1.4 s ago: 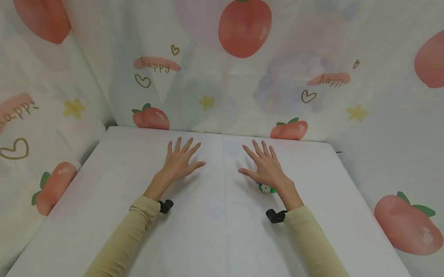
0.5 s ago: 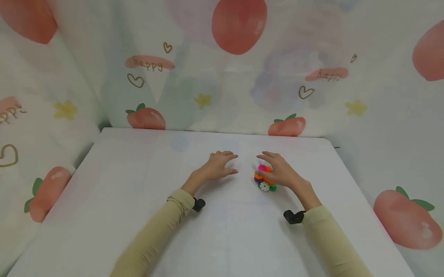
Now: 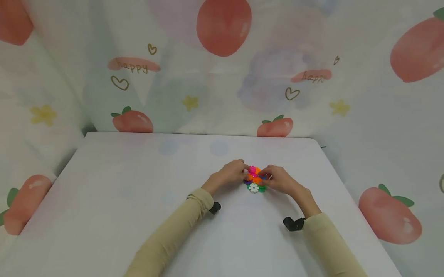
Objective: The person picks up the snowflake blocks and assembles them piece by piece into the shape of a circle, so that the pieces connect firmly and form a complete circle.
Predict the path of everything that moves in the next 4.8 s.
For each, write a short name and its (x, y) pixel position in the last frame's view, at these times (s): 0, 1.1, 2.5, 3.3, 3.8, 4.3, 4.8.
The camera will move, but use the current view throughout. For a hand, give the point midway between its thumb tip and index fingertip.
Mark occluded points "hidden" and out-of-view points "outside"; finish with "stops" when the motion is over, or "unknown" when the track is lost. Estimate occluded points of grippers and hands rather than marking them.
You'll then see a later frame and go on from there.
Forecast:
orange snowflake block: (250, 178) (233, 171) (209, 173) (207, 178) stops
orange snowflake block: (257, 181) (239, 170) (215, 170) (211, 169) stops
pink snowflake block: (253, 169) (253, 169) (253, 169) (251, 170) (250, 169) (231, 168) (218, 169)
left hand: (257, 175) (240, 170) (219, 168) (218, 171) stops
right hand: (267, 179) (248, 167) (223, 166) (254, 165) (258, 168) (239, 167) (226, 169)

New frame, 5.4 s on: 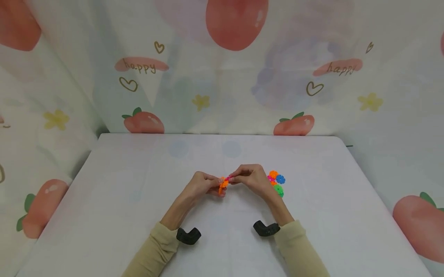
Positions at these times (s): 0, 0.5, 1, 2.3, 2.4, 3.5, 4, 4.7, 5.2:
orange snowflake block: (221, 189) (223, 192) (223, 193) (223, 195) (223, 195) (228, 201) stops
orange snowflake block: (224, 183) (223, 184) (222, 184) (221, 187) (221, 187) (225, 194) (222, 194) stops
pink snowflake block: (229, 178) (226, 177) (225, 176) (226, 180) (225, 180) (226, 187) (223, 186) stops
purple snowflake block: (263, 186) (263, 186) (263, 185) (233, 175) (233, 175) (228, 180) (224, 179) stops
right hand: (238, 178) (249, 172) (271, 182) (242, 172) (242, 172) (236, 175) (239, 175) (275, 189) (277, 193)

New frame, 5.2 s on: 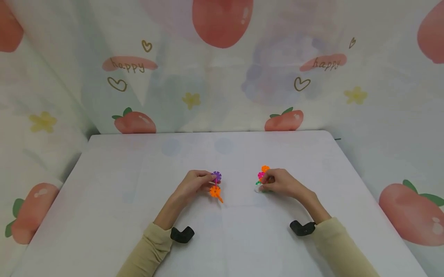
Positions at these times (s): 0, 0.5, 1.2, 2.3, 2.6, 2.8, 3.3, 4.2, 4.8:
orange snowflake block: (220, 199) (219, 199) (220, 201) (224, 207) (222, 205) stops
orange snowflake block: (215, 192) (215, 192) (215, 193) (217, 201) (215, 199) stops
pink snowflake block: (216, 184) (216, 185) (217, 185) (217, 193) (216, 192) stops
purple snowflake block: (216, 177) (217, 177) (218, 179) (219, 187) (216, 186) stops
white snowflake block: (259, 188) (247, 179) (225, 175) (224, 177) (220, 178) stops
light green snowflake block: (259, 186) (259, 186) (259, 186) (259, 186) (259, 186) (259, 186) (259, 185) (245, 176) (227, 172)
right hand: (269, 186) (253, 177) (235, 173) (230, 178) (242, 175) (252, 176) (266, 181) (252, 175) (236, 170)

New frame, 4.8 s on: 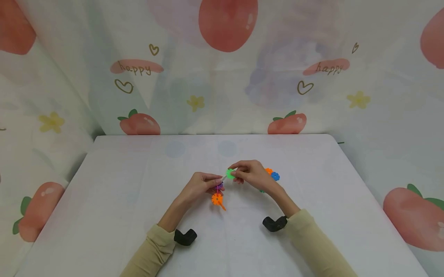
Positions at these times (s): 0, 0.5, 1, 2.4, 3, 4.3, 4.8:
orange snowflake block: (223, 206) (222, 210) (237, 216) (234, 210) (232, 211) (233, 214) (236, 216)
orange snowflake block: (217, 199) (218, 203) (229, 213) (225, 207) (223, 208) (224, 211) (226, 213)
pink snowflake block: (218, 192) (218, 195) (226, 205) (220, 201) (219, 201) (220, 203) (222, 206)
purple snowflake block: (219, 186) (220, 189) (222, 196) (216, 194) (215, 194) (217, 196) (217, 199)
white snowflake block: (223, 178) (224, 183) (225, 190) (218, 186) (216, 187) (218, 188) (219, 190)
light green snowflake block: (230, 174) (229, 177) (227, 183) (219, 179) (219, 179) (221, 181) (222, 183)
orange snowflake block: hidden hidden hidden (266, 181) (255, 179) (227, 176) (227, 179)
right hand: (239, 172) (237, 173) (233, 177) (274, 182) (263, 178) (237, 176) (236, 178)

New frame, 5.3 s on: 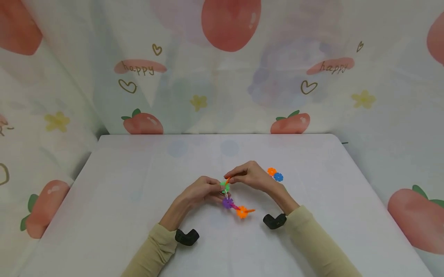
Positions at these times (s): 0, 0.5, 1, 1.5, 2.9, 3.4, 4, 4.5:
orange snowflake block: (250, 211) (248, 209) (246, 207) (246, 207) (243, 213) (242, 214) (242, 215) (247, 217)
orange snowflake block: (242, 212) (239, 210) (238, 209) (237, 209) (234, 212) (234, 214) (233, 215) (239, 218)
pink snowflake block: (235, 208) (232, 205) (231, 203) (230, 203) (229, 207) (228, 208) (226, 210) (232, 214)
teal green snowflake block: (265, 188) (265, 188) (265, 188) (265, 187) (233, 174) (233, 174) (230, 177) (229, 181)
right hand: (236, 179) (256, 178) (271, 184) (273, 186) (242, 172) (241, 171) (236, 175) (236, 176)

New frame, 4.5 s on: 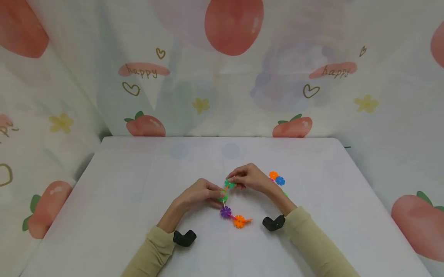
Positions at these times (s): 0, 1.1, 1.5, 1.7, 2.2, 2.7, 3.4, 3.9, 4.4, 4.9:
orange snowflake block: (248, 221) (250, 217) (251, 215) (251, 215) (250, 214) (250, 215) (250, 217) (252, 218) (253, 218) (256, 209)
orange snowflake block: (239, 222) (242, 220) (243, 219) (242, 219) (242, 218) (242, 219) (242, 221) (244, 222) (245, 222) (251, 216)
pink snowflake block: (232, 218) (235, 217) (235, 218) (235, 217) (234, 216) (234, 217) (235, 218) (236, 219) (237, 221) (244, 217)
purple snowflake block: (226, 212) (227, 213) (228, 214) (228, 214) (226, 213) (227, 214) (227, 215) (228, 217) (229, 218) (236, 218)
white snowflake block: (224, 205) (224, 206) (224, 206) (224, 207) (223, 206) (223, 207) (223, 208) (224, 210) (225, 211) (230, 213)
light green snowflake block: (223, 198) (221, 198) (220, 199) (219, 200) (219, 199) (219, 200) (219, 201) (220, 203) (221, 204) (224, 207)
teal green snowflake block: (230, 184) (226, 184) (224, 185) (223, 185) (223, 184) (223, 185) (223, 186) (225, 189) stops
pink snowflake block: (270, 182) (270, 182) (270, 182) (269, 181) (263, 181) (248, 179) (231, 183) (228, 185) stops
right hand: (237, 179) (253, 176) (272, 176) (276, 179) (272, 179) (256, 178) (240, 182) (238, 182) (238, 183) (249, 180)

